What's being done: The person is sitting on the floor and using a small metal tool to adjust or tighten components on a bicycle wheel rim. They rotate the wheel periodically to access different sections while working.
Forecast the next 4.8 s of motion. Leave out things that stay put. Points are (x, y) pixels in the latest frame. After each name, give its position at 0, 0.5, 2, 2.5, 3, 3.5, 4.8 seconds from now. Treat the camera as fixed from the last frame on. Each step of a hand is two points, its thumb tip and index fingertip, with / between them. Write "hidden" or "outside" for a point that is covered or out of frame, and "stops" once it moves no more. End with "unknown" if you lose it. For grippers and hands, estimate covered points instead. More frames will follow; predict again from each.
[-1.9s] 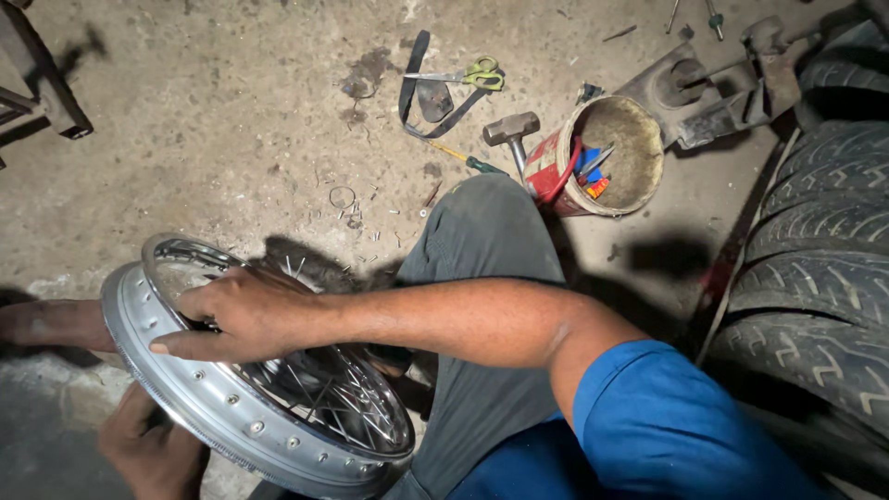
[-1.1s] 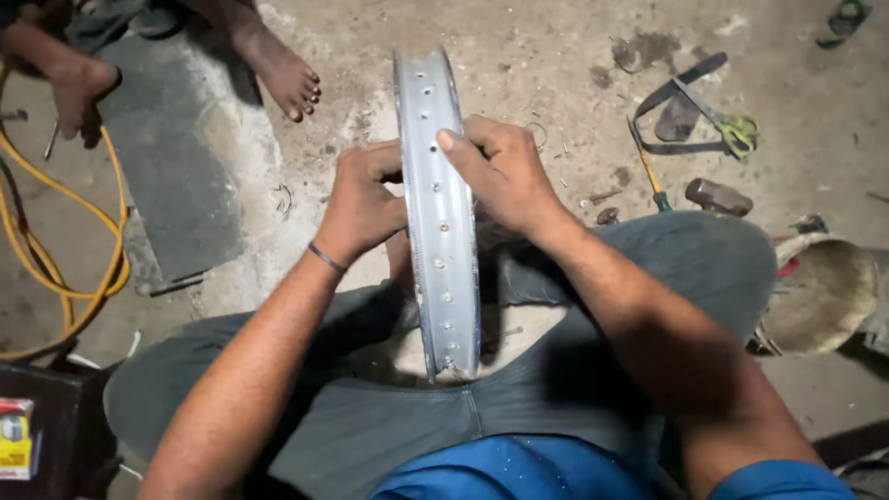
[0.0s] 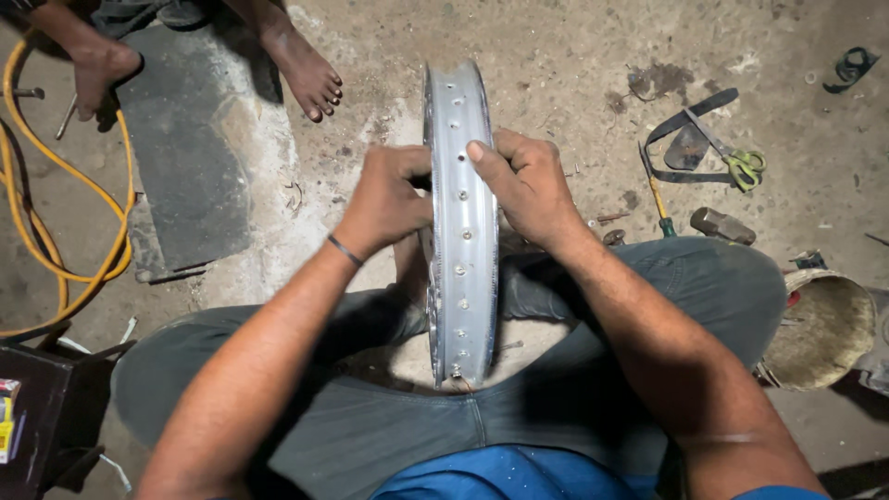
left hand: (458, 199)/(460, 171) (461, 192)/(467, 168) (472, 184)/(477, 160) (465, 165)/(457, 142) (479, 169)/(469, 152) (475, 175)/(468, 169) (498, 175)/(482, 151)
right hand: (478, 149)/(471, 160) (485, 138)/(483, 161) (486, 130)/(478, 145) (479, 189)/(491, 167) (491, 177)/(495, 158) (487, 175)/(486, 158) (513, 128)/(492, 93)

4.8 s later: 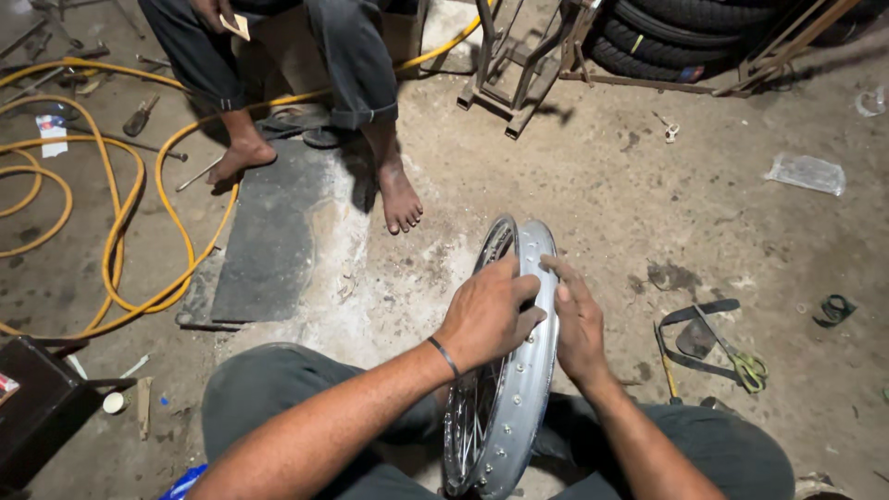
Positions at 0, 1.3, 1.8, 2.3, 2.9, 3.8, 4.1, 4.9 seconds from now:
left hand: (540, 316)/(533, 296) (541, 321)/(532, 301) (550, 322)/(534, 303) (538, 318)/(539, 302) (543, 312)/(545, 298) (548, 309)/(542, 291) (541, 314)/(555, 293) (553, 304)/(546, 293)

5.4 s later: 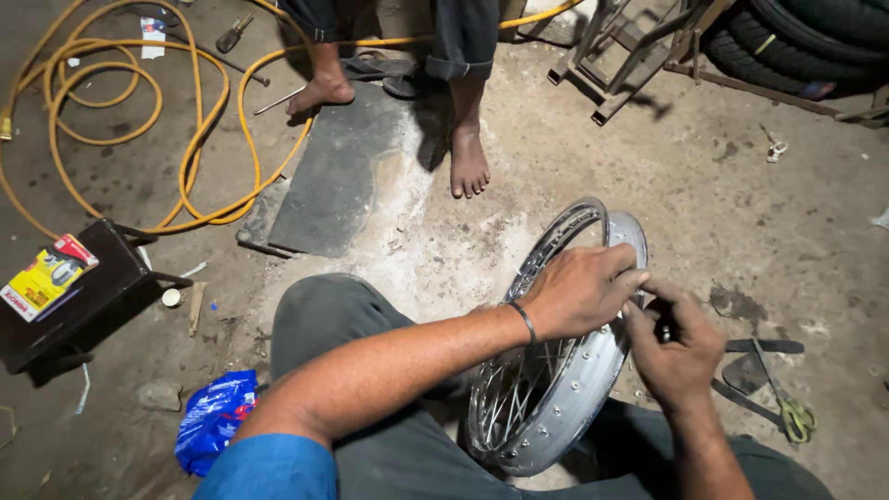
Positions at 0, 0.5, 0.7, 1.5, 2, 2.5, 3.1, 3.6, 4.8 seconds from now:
silver spoked wheel rim: (558, 337) (568, 340) (565, 339) (556, 344) (561, 348) (559, 347) (554, 355) (554, 350) (561, 350)
left hand: (643, 277)/(620, 275) (566, 291)/(565, 270) (554, 326)/(565, 316) (584, 343)/(591, 328) (564, 341)/(584, 335) (567, 333)/(578, 322) (561, 333)/(570, 319) (562, 335)/(570, 319) (576, 335)/(586, 320)
right hand: (634, 304)/(648, 283) (636, 319)/(647, 318) (617, 338)/(621, 334) (611, 292)/(623, 276) (608, 301)/(622, 281) (603, 306)/(614, 287) (590, 311)/(599, 295) (609, 308)/(611, 290) (591, 355)/(607, 337)

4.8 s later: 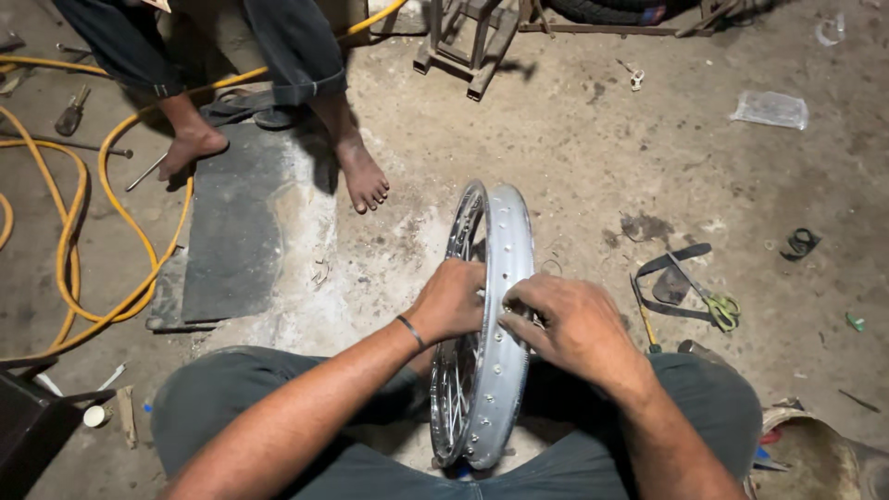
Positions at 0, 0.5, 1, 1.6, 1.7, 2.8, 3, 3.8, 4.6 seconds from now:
silver spoked wheel rim: (483, 325) (481, 324) (470, 323) (472, 320) (480, 317) (489, 312) (491, 314) (485, 268) (461, 305)
left hand: (498, 306)/(502, 288) (495, 320)/(508, 295) (487, 308)/(489, 290) (489, 308)/(491, 296) (488, 306)/(493, 292) (460, 335)/(490, 322) (472, 358)/(490, 353) (473, 252)/(482, 236) (463, 260)/(470, 261)
right hand: (505, 322)/(515, 300) (506, 317)/(520, 305) (500, 317)/(505, 298) (503, 315)/(508, 292) (534, 291)/(542, 274) (557, 258)/(558, 258) (552, 258)/(552, 259) (486, 306)/(494, 302) (466, 352)/(459, 348)

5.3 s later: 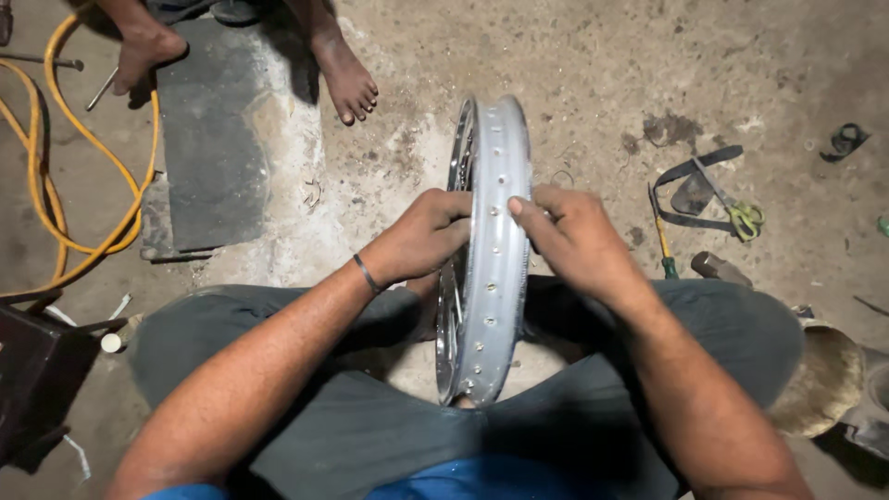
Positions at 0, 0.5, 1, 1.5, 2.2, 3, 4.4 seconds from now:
silver spoked wheel rim: (485, 250) (473, 240) (475, 243) (464, 248) stops
left hand: (484, 226)/(499, 217) (482, 221)/(492, 202) (487, 220)/(496, 202) (488, 213)/(503, 186) (488, 211)/(495, 185) (495, 215)/(501, 201) (490, 201)/(498, 172)
right hand: (514, 204)/(526, 221) (498, 199)/(519, 215) (500, 211)/(525, 204) (495, 209)/(492, 189) (493, 208)/(487, 189) (497, 208)/(487, 184) (496, 198)/(496, 177)

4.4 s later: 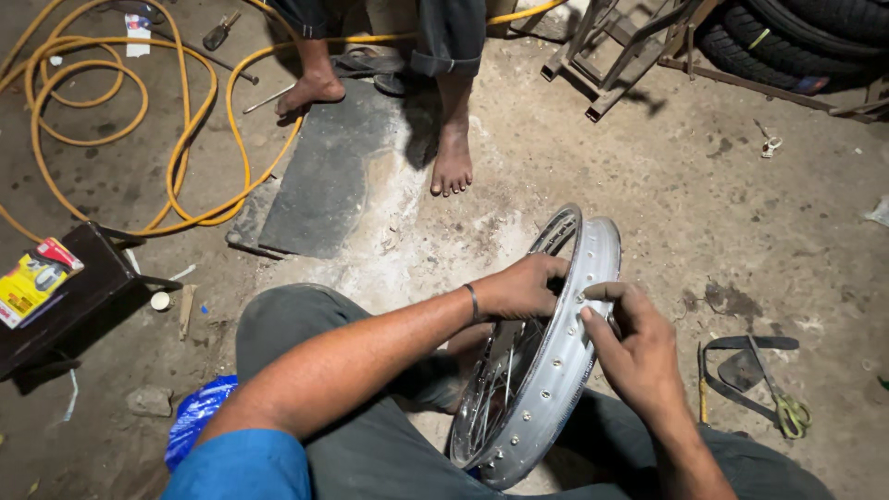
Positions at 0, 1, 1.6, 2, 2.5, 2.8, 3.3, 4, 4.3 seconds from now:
silver spoked wheel rim: (538, 346) (537, 348) (537, 349) (538, 352) (538, 353) (531, 352) (537, 354) (568, 356) (548, 332)
left hand: (570, 310)/(584, 288) (566, 312)/(578, 299) (567, 312)/(577, 301) (568, 312)/(581, 299) (561, 310)/(568, 302) (538, 276)/(535, 241) (540, 335)/(546, 339) (576, 345)/(597, 342) (582, 299)/(593, 288)
right hand: (585, 310)/(590, 293) (576, 306)/(580, 292) (577, 307)/(579, 292) (579, 304)/(577, 293) (586, 297)/(586, 283) (635, 311)/(638, 303) (614, 289)/(626, 283) (624, 289)/(633, 274) (642, 284)/(623, 298)

